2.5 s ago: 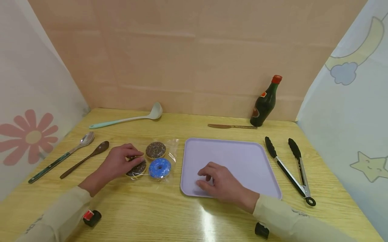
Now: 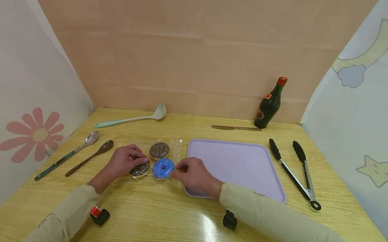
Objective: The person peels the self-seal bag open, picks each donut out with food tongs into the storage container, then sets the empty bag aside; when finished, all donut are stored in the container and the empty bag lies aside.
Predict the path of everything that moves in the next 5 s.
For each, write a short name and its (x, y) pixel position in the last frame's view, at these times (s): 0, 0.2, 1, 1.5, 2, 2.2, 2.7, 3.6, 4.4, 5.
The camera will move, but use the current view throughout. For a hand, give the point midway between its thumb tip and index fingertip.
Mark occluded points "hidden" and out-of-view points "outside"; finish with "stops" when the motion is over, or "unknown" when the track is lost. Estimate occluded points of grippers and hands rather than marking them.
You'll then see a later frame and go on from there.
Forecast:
right hand: (175, 175) (174, 173) (186, 174) (185, 168) (178, 157) (181, 156) (186, 156) (180, 151) (189, 149) (187, 166)

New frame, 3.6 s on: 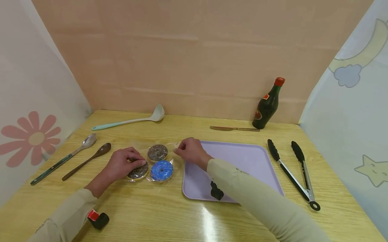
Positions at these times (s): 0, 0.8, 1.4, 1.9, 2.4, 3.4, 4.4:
black and steel food tongs: (296, 175) (296, 175) (296, 175) (296, 175) (296, 175) (297, 176) (288, 166)
right hand: (178, 153) (187, 151) (186, 168) (186, 170) (205, 173) (308, 177) (291, 168)

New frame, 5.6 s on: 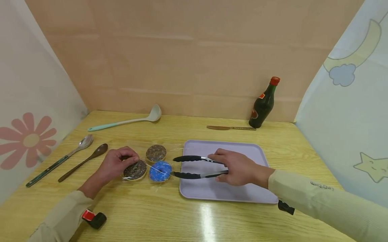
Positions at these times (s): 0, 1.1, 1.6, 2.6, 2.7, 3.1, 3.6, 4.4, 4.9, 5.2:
blue frosted donut: (160, 171) (160, 171) (159, 174) (169, 170) (169, 169) (168, 172) (170, 167) (199, 155) (201, 153) (202, 152)
black and steel food tongs: (209, 168) (203, 167) (201, 169) (212, 169) (212, 168) (208, 168) (211, 168) (236, 163) stops
right hand: (215, 170) (209, 166) (209, 169) (219, 170) (219, 169) (215, 169) (218, 170) (245, 167) stops

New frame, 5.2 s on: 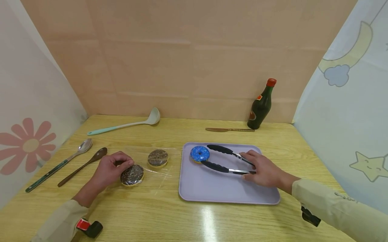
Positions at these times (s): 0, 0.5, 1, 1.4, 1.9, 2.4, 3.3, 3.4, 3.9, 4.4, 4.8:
chocolate sprinkle donut: (158, 158) (158, 158) (158, 158) (158, 158) (158, 158) (158, 158) (171, 162) (173, 164) (193, 173) (216, 167) (224, 160)
black and steel food tongs: (235, 163) (219, 171) (203, 171) (193, 168) (190, 169) (189, 169) (205, 178) (208, 179) (231, 192) (253, 190) (258, 182)
right hand: (244, 167) (227, 175) (209, 175) (200, 172) (196, 173) (194, 173) (213, 183) (216, 185) (239, 199) (262, 198) (267, 189)

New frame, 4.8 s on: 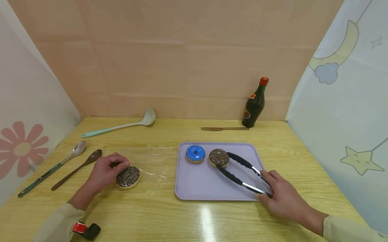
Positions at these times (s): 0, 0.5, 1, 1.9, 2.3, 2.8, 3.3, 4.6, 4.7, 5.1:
chocolate sprinkle donut: (128, 177) (128, 177) (128, 177) (128, 177) (128, 177) (128, 177) (128, 177) (171, 170) (176, 172) (200, 168)
black and steel food tongs: (252, 179) (252, 174) (249, 171) (193, 171) (182, 172) (174, 173) (170, 173) (213, 181) (217, 184) (241, 187)
right hand: (262, 186) (261, 180) (258, 175) (201, 173) (189, 173) (181, 174) (177, 174) (220, 185) (225, 187) (249, 193)

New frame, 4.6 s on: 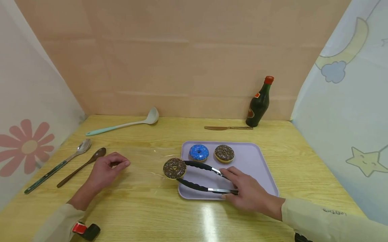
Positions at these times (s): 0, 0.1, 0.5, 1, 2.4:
chocolate sprinkle donut: (175, 169) (179, 171) (203, 167) (231, 159) (249, 155)
black and steel food tongs: (216, 181) (221, 183) (245, 187) (270, 185) (287, 176)
right hand: (223, 185) (228, 187) (253, 193) (279, 192) (298, 182)

